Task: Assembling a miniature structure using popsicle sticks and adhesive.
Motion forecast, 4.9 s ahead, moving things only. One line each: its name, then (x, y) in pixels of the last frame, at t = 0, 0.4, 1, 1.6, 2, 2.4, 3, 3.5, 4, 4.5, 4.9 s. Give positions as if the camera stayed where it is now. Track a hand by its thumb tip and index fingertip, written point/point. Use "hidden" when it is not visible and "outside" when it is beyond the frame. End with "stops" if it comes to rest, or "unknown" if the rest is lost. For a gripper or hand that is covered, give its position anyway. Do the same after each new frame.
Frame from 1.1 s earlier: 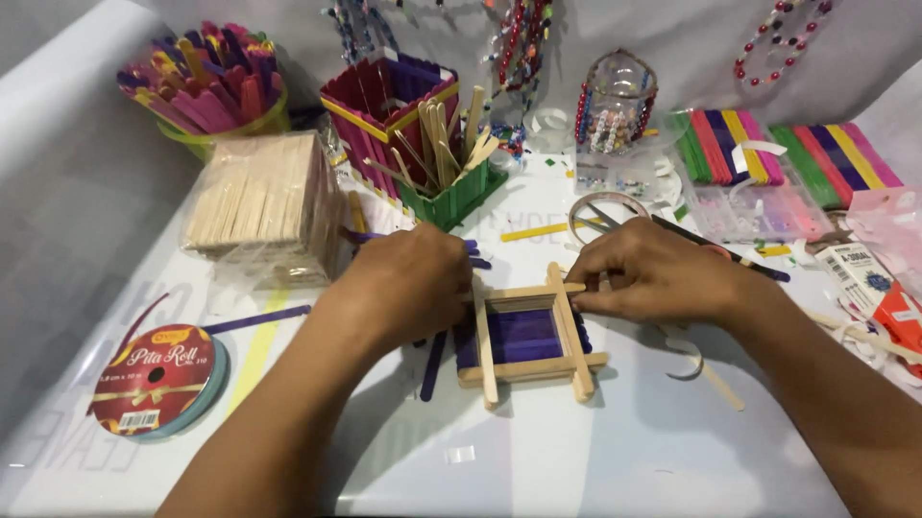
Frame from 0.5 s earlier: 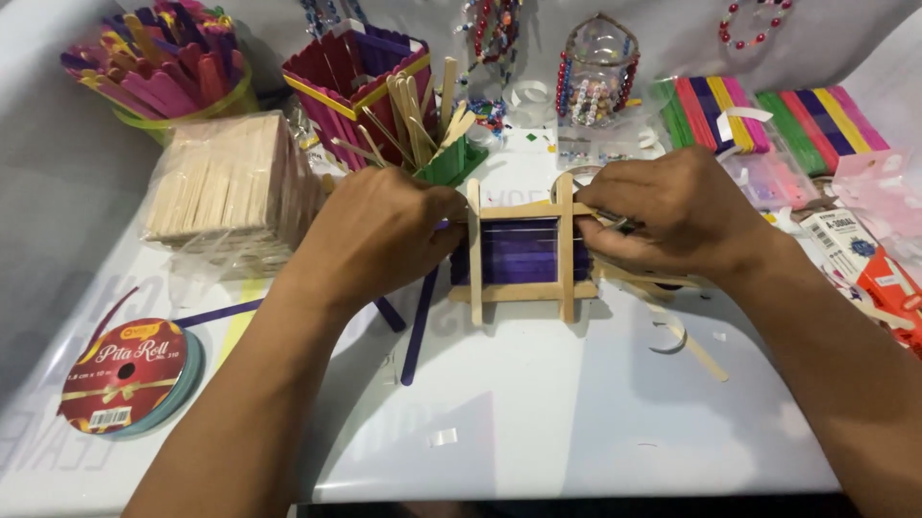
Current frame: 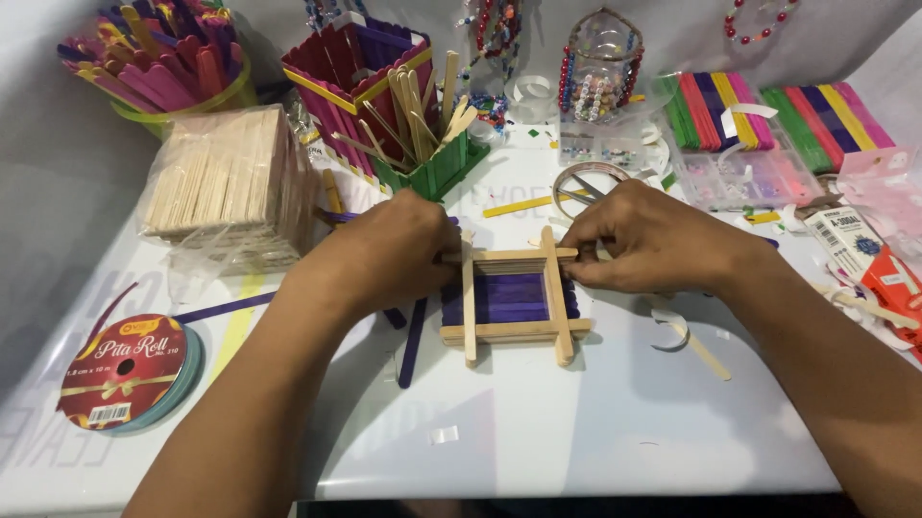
plain wooden popsicle stick: hidden hidden hidden hidden (653, 276) (653, 276) (669, 228) (599, 245) (525, 211) (528, 231) (540, 219)
left hand: (440, 274)/(436, 273) (437, 269)/(434, 264) (441, 268)/(432, 266) (447, 280)/(441, 271) (373, 192)/(358, 219) (347, 157)/(360, 175) (428, 197)/(407, 214) (440, 217)/(415, 222) (478, 225)/(460, 205) (486, 248)/(493, 238) (492, 211)/(496, 214)
right hand: (574, 271)/(576, 275) (569, 267)/(580, 276) (565, 269)/(569, 276) (572, 255)/(559, 254) (625, 206)/(605, 186) (664, 222)/(658, 223) (689, 233)/(689, 244) (637, 250)/(663, 263) (588, 234)/(578, 223) (579, 225)/(571, 211) (598, 205)/(591, 190)

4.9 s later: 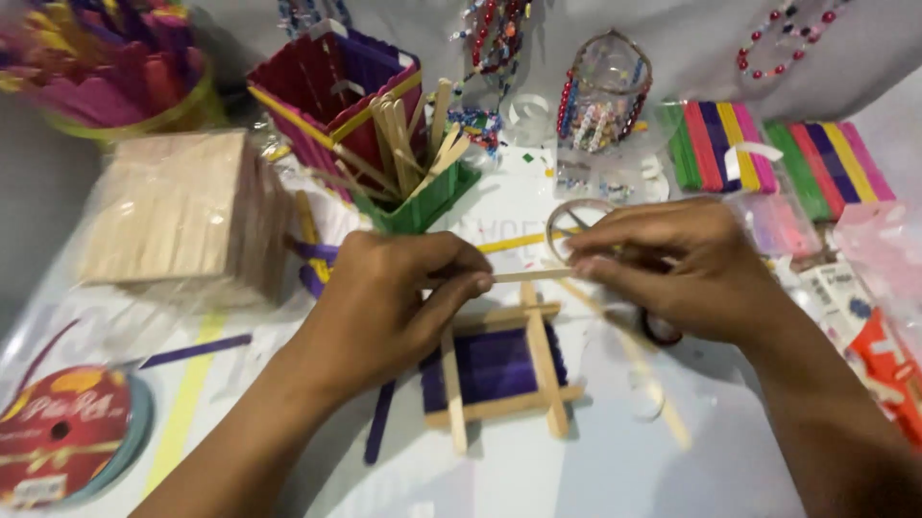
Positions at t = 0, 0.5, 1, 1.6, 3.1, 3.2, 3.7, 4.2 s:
plain wooden popsicle stick: (527, 275) (429, 204) (475, 223) (511, 241) (517, 253) (517, 254) (519, 266) (523, 296)
roll of white double-sided tape: (585, 232) (582, 233) (576, 218) (564, 228) (584, 268) (584, 269) (594, 277) (601, 282)
left hand: (477, 277)/(481, 278) (424, 206)/(438, 202) (476, 220)/(482, 221) (513, 252)/(520, 233) (511, 260)/(515, 247) (510, 258)/(516, 248) (509, 262)/(510, 269) (513, 277)/(522, 289)
right hand: (589, 259)/(581, 242) (586, 285)/(574, 246) (582, 249)/(588, 246) (546, 270)/(559, 263) (536, 260)/(539, 261) (535, 263)/(539, 261) (531, 277)/(544, 281) (541, 294)/(559, 292)

